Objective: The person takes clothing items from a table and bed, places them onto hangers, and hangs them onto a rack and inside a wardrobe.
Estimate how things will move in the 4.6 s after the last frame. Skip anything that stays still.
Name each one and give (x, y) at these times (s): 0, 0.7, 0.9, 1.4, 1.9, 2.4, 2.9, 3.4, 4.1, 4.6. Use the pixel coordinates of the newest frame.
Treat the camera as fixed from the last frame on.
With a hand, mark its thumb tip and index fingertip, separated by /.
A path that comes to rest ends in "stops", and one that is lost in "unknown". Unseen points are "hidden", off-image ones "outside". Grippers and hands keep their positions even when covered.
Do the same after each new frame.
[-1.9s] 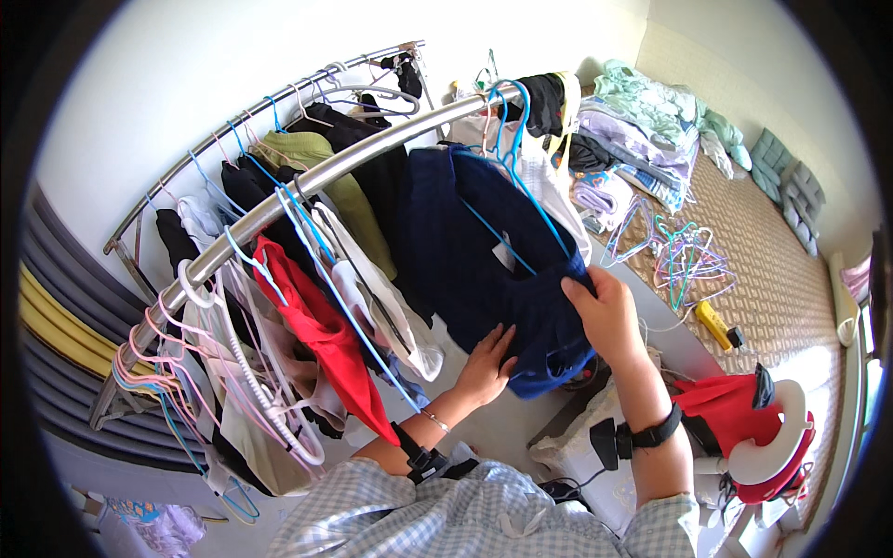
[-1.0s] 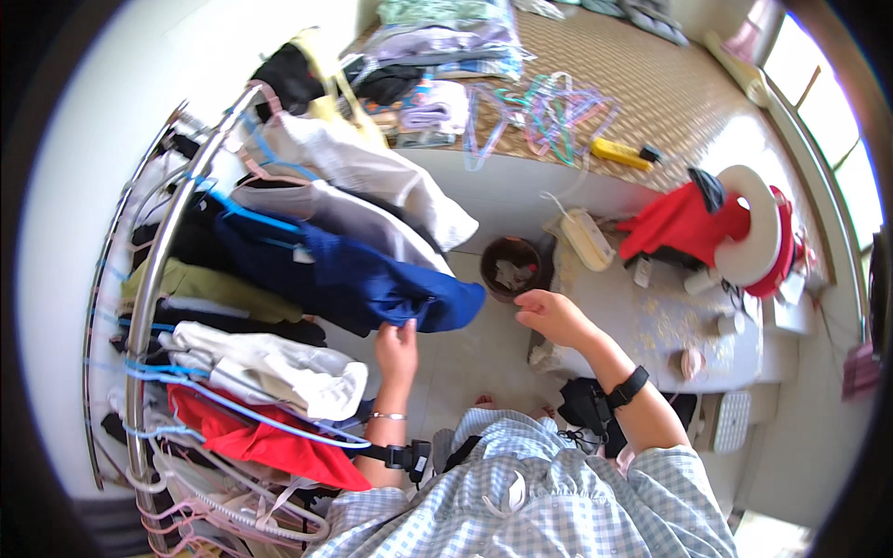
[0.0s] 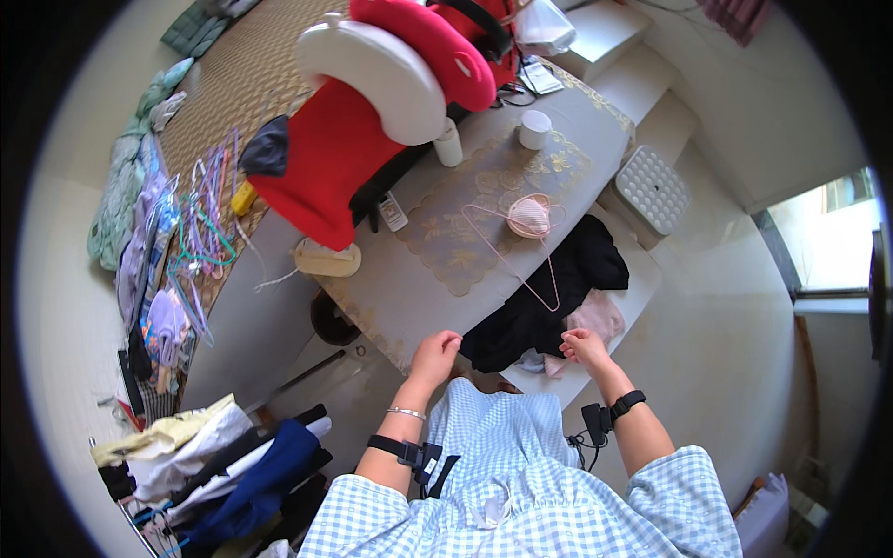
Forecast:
pink hanger: (519, 251) (518, 250) (515, 243) (522, 331) (583, 359) (595, 394) (613, 356) (555, 328) (450, 444) (435, 418)
black trousers: (551, 296) (551, 296) (551, 296) (551, 296) (551, 296) (536, 279) (543, 294) (494, 353) (415, 323) (502, 353)
left hand: (456, 341)/(457, 338) (455, 341)/(456, 342) (475, 321)/(472, 322) (514, 303)/(509, 304) (551, 347)/(543, 351) (522, 300)/(514, 292) (558, 283)/(558, 284) (486, 442)/(503, 423) (369, 365)/(384, 341) (434, 465)/(453, 451)
right hand: (564, 335)/(561, 337) (547, 285)/(557, 278) (537, 275)/(535, 282) (545, 375)/(543, 380) (590, 372)/(577, 379) (586, 404)/(575, 411) (606, 355)/(591, 357) (539, 335)/(534, 321) (476, 463)/(467, 453) (458, 433)/(450, 411)

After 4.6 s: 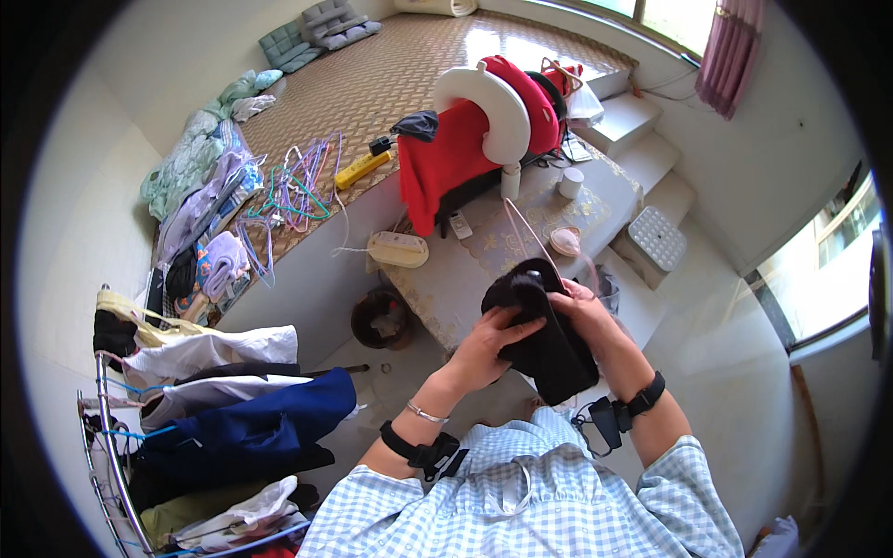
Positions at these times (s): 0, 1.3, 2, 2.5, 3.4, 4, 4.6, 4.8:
pink hanger: (544, 251) (558, 270) (597, 279) (589, 270) (656, 239) (633, 247) (603, 271) (603, 279)
black trousers: (544, 328) (551, 332) (504, 332) (529, 271) (583, 280) (572, 282) (554, 299) (552, 302)
left hand: (511, 355)/(537, 322) (525, 319)/(524, 316) (491, 289)/(493, 279) (566, 312)/(538, 279) (581, 367)/(586, 319) (590, 315)/(592, 313) (684, 524)/(699, 473) (673, 528)/(692, 485)
right hand: (549, 288)/(538, 284) (577, 293)/(567, 289) (629, 279)/(619, 294) (598, 261)/(589, 270) (666, 212)/(656, 224) (646, 201)/(635, 211) (607, 228)/(593, 235) (598, 233)/(585, 241)

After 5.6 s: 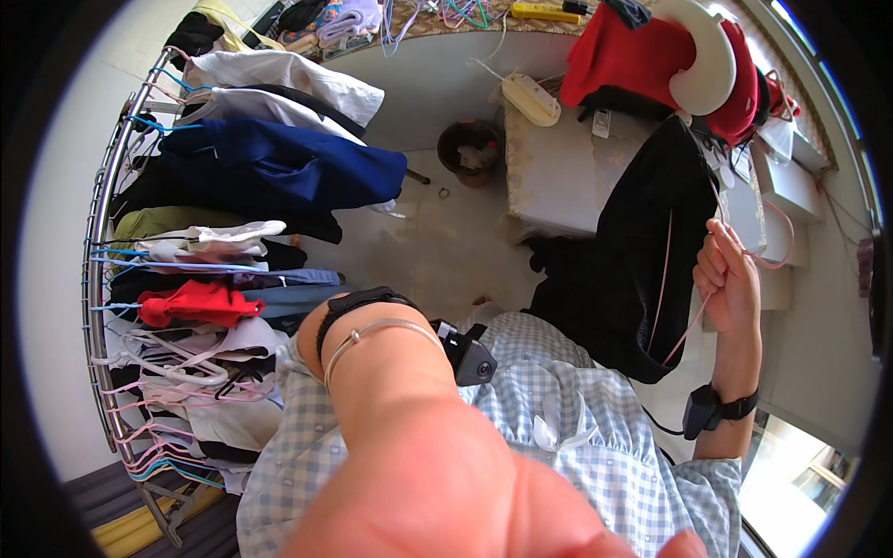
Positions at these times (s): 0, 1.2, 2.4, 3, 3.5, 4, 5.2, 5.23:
pink hanger: (705, 258) (587, 183) (425, 135) (207, 132) (189, 166) (203, 86) stops
black trousers: (635, 265) (545, 240) (493, 205) (381, 158) (301, 175) (266, 167) (320, 158) (301, 173)
left hand: outside (486, 159)/(466, 156) (306, 182)/(294, 159) (346, 199)/(318, 189) (332, 180)/(313, 185) (242, 133)/(206, 176) (296, 95)/(250, 106) (311, 101)/(266, 104)
right hand: (722, 229)/(712, 226) (676, 245)/(673, 185) (585, 162)/(600, 166) (256, 107)/(285, 101) (243, 157)/(255, 135) (434, 124)/(433, 120) (636, 251)/(630, 251) (641, 261)/(636, 260)

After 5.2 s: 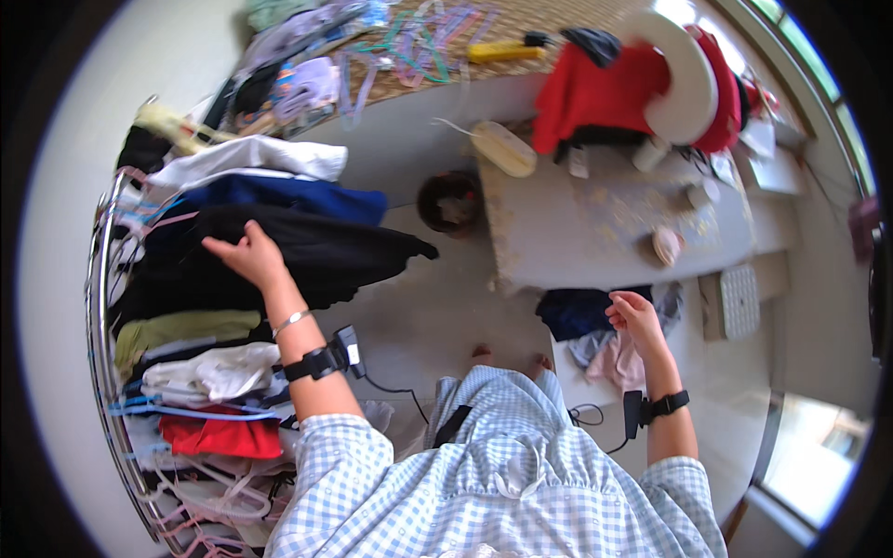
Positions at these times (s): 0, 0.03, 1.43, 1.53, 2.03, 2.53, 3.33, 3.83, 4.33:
black trousers: (286, 258) (272, 277) stops
small navy garment: (579, 310) (579, 310) (586, 309) (587, 309) (543, 362) (512, 336) (450, 287) (427, 264) (399, 266)
left hand: (241, 230)/(201, 249) (258, 232)/(216, 244) (546, 343)/(544, 336) (553, 337)/(551, 326) (543, 332)/(542, 333) (506, 360)/(504, 359) (380, 293)/(404, 286) (338, 280)/(346, 267) (351, 241)/(360, 233)
right hand: (615, 293)/(609, 292) (622, 300)/(616, 299) (613, 313)/(617, 316) (610, 323)/(610, 323) (583, 347)/(576, 345) (541, 329)/(537, 330) (453, 255)/(468, 267) (451, 234)/(467, 233) (399, 165)/(404, 168)

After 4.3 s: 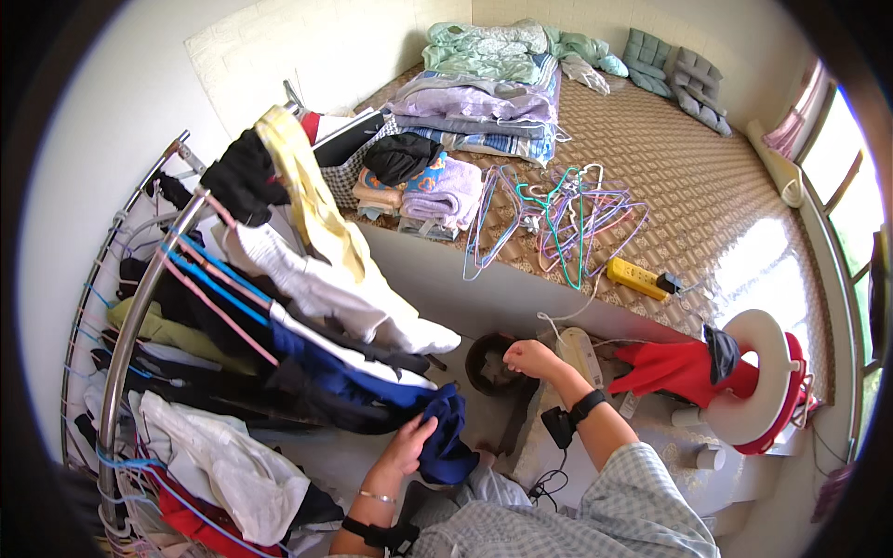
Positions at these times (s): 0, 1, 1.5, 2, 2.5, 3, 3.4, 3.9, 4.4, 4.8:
small navy garment: (446, 435) (466, 413) (463, 420) (462, 419) (469, 432) (479, 465) (479, 487) (499, 497) (554, 513) (570, 503)
green hanger: (561, 220) (574, 200) (599, 194) (637, 215) (706, 228) (636, 481) outside outside outside (591, 553)
left hand: (434, 419)/(442, 410) (442, 407)/(448, 406) (440, 409)/(446, 406) (442, 409)/(449, 406) (448, 408)/(456, 406) (463, 436)/(471, 432) (478, 453)/(490, 442) (492, 481)/(502, 467) (542, 530)/(552, 517) (539, 536)/(551, 524)
right hand: (507, 360)/(508, 363) (568, 253)/(569, 258) (604, 238)/(595, 240) (635, 260)/(625, 263) (662, 330)/(658, 324) (606, 489)/(599, 482) (541, 551)/(538, 545) (577, 556)/(568, 555) (598, 529)/(584, 535) (611, 505)/(602, 511)

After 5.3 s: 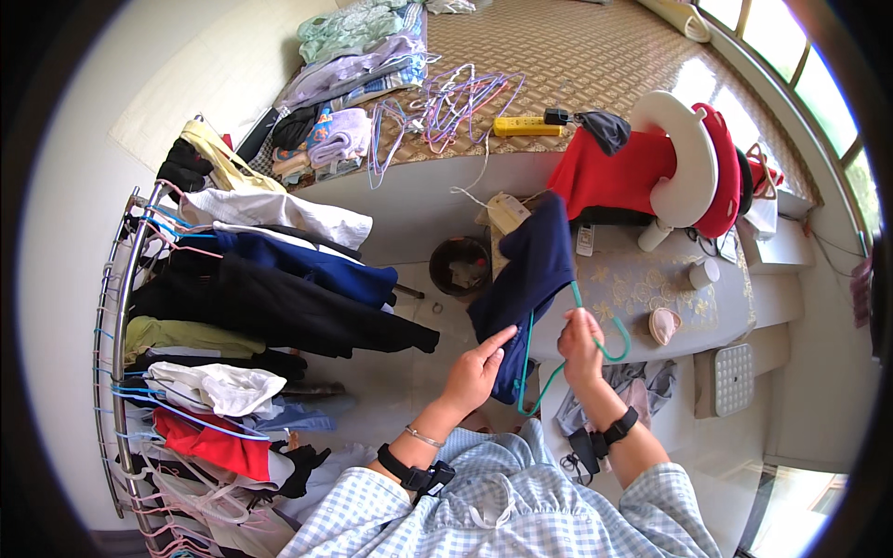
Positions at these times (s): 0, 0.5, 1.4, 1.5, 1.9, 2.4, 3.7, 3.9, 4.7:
pink hanger: (181, 248) (181, 248) (181, 248) (181, 248) (181, 248) (181, 248) (181, 248) (181, 248) (183, 271)
black trousers: (279, 304) (279, 304) (279, 304) (279, 304) (279, 304) (279, 304) (279, 304) (279, 304) (249, 296)
small navy garment: (527, 286) (518, 271) (495, 316) (495, 314) (485, 328) (468, 355) (474, 360) (443, 352) (394, 295)
green hanger: (561, 335) (554, 324) (521, 319) (521, 315) (486, 321) (512, 323) (466, 289) (432, 268) (351, 186)
left hand: (506, 356)/(515, 333) (485, 384)/(476, 372) (440, 387)/(436, 378) (446, 394)/(442, 383) (464, 382)/(455, 379) (442, 339)/(432, 320) (377, 325)/(368, 322) (351, 314)/(342, 306) (245, 249)/(242, 244)
right hand: (573, 311)/(561, 320) (582, 259)/(572, 270) (556, 240)/(551, 255) (556, 238)/(551, 254) (476, 288)/(483, 289) (493, 309)/(487, 321) (576, 337)/(574, 302) (570, 306)/(573, 293) (495, 223)/(502, 214)

